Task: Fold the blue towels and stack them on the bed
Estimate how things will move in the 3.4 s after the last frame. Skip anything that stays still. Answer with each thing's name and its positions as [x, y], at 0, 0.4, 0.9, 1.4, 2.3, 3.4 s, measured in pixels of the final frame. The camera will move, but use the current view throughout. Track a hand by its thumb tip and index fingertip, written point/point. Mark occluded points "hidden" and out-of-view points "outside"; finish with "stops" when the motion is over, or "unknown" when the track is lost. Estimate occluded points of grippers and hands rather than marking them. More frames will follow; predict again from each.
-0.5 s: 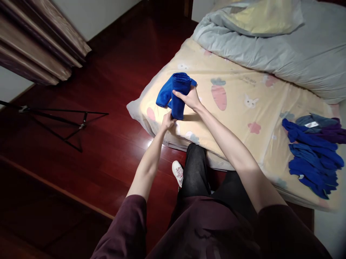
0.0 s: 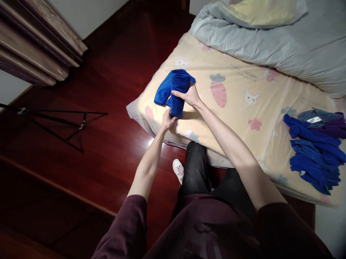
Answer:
left hand: [177, 117]/[174, 111] [178, 116]/[175, 109] [181, 133]/[177, 122] [204, 148]/[207, 145] [211, 175]/[210, 174] [247, 203]/[247, 189]
right hand: [171, 91]/[175, 82] [171, 95]/[176, 81] [197, 132]/[204, 119] [244, 183]/[242, 180] [320, 169]/[319, 163] unknown

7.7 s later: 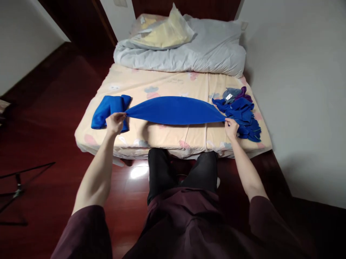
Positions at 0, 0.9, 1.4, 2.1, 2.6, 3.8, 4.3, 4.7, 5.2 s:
blue towel with white tag: [176, 111] [178, 126] stops
left hand: [124, 117]/[126, 115] [129, 142]/[134, 141] [166, 129]/[165, 123] [154, 132]/[148, 126] [148, 134]/[138, 130] [141, 114]/[139, 107] [148, 117]/[142, 112] [154, 134]/[149, 125] [152, 131]/[148, 125]
right hand: [227, 122]/[224, 119] [222, 144]/[218, 142] [177, 128]/[177, 120] [203, 131]/[207, 126] [216, 133]/[219, 129] [216, 133]/[218, 128] [216, 133]/[218, 129] [215, 133]/[218, 129] [216, 124]/[215, 123]

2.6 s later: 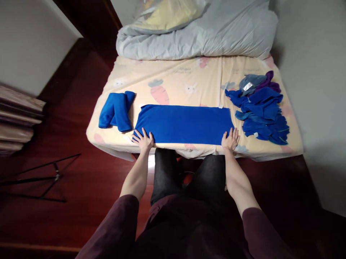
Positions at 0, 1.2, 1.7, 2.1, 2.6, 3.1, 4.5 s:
left hand: [150, 133]/[141, 129] [144, 111]/[142, 104] [151, 115]/[145, 110] [157, 134]/[152, 124] [154, 131]/[151, 124] [154, 131]/[151, 124] [156, 135]/[151, 128]
right hand: [227, 133]/[231, 128] [227, 133]/[230, 127] [227, 133]/[229, 128] [226, 133]/[230, 128] [227, 122]/[226, 120] [226, 109]/[225, 109] [221, 174]/[222, 168]

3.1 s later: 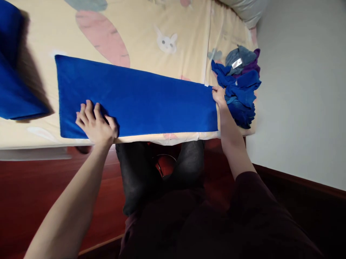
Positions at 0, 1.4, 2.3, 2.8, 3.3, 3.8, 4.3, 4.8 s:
blue towel with white tag: [145, 102] [145, 102] [145, 102] [145, 102] [145, 102] [145, 102] [153, 102] [154, 102]
left hand: [111, 117]/[100, 102] [117, 125]/[101, 111] [157, 167]/[154, 157] [174, 163]/[171, 152] [167, 140]/[168, 133] [165, 134]/[172, 128] stops
right hand: [212, 88]/[210, 87] [203, 161]/[203, 153] [197, 164]/[201, 157] [198, 165]/[201, 157] [198, 164]/[201, 157] [199, 143]/[197, 135] [162, 79]/[164, 72] [163, 68]/[164, 71]

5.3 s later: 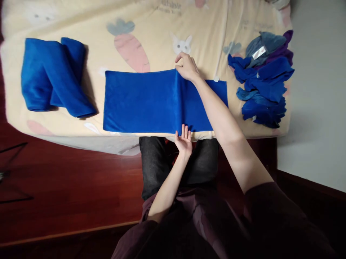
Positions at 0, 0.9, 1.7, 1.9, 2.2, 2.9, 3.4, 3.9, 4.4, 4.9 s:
blue towel with white tag: [170, 101] [179, 107] [212, 107] [218, 129] [217, 132] [214, 178] [190, 156] [184, 67] [178, 105] [180, 108]
left hand: [177, 131]/[182, 128] [50, 71]/[41, 107] unknown
right hand: [173, 67]/[174, 64] outside/[272, 1] outside unknown

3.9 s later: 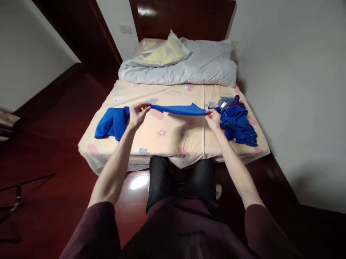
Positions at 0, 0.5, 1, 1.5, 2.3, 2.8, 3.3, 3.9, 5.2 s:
blue towel with white tag: [178, 110] [178, 132] [179, 133] [178, 137] [178, 138] [178, 138] [178, 137] [177, 133] [177, 133]
left hand: [151, 107]/[149, 105] [162, 147]/[159, 148] [162, 150]/[158, 149] [163, 149]/[158, 148] [164, 119]/[163, 118] [164, 118]/[162, 116] [163, 119]/[162, 118] [169, 118]/[164, 113] [167, 143]/[165, 136]
right hand: [204, 115]/[206, 113] [196, 148]/[197, 146] [196, 151]/[200, 149] [195, 149]/[200, 147] [188, 117]/[189, 118] [188, 116]/[191, 118] [188, 119]/[191, 118] [186, 117]/[186, 115] [190, 140]/[192, 133]

